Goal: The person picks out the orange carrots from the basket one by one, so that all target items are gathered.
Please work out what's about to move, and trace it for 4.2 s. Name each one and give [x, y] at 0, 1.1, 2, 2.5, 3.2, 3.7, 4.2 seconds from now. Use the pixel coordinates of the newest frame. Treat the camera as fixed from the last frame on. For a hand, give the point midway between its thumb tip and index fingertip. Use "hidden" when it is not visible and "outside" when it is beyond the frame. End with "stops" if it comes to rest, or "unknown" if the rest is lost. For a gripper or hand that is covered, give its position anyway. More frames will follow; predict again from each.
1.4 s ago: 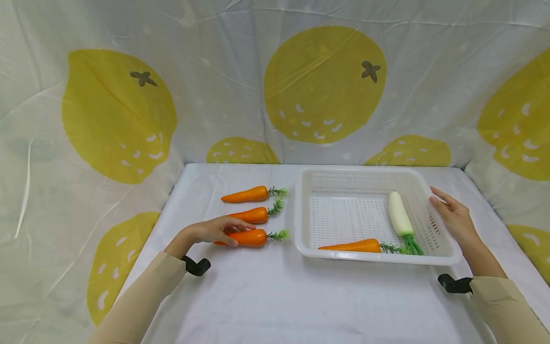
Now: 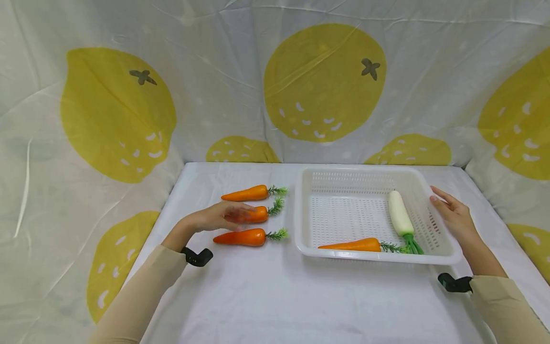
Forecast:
left hand: [244, 221] [316, 195] [358, 214] [362, 223] [359, 241] [356, 246] [355, 246]

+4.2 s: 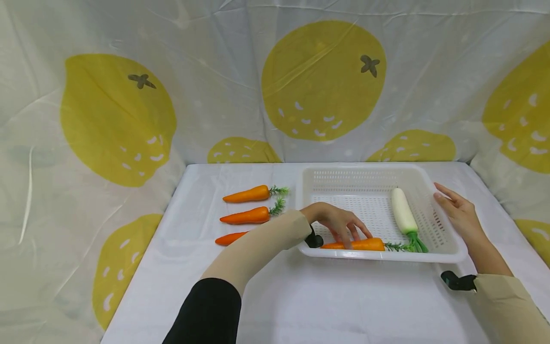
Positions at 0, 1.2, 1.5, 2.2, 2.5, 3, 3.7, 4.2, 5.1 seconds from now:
orange toy carrot: [360, 246] [363, 221] [359, 222] [339, 234] [321, 238] [297, 241] [263, 249] [250, 258] [245, 265]
left hand: [357, 246] [362, 219] [358, 221] [337, 231] [320, 235] [295, 237] [261, 247] [248, 256] [243, 264]

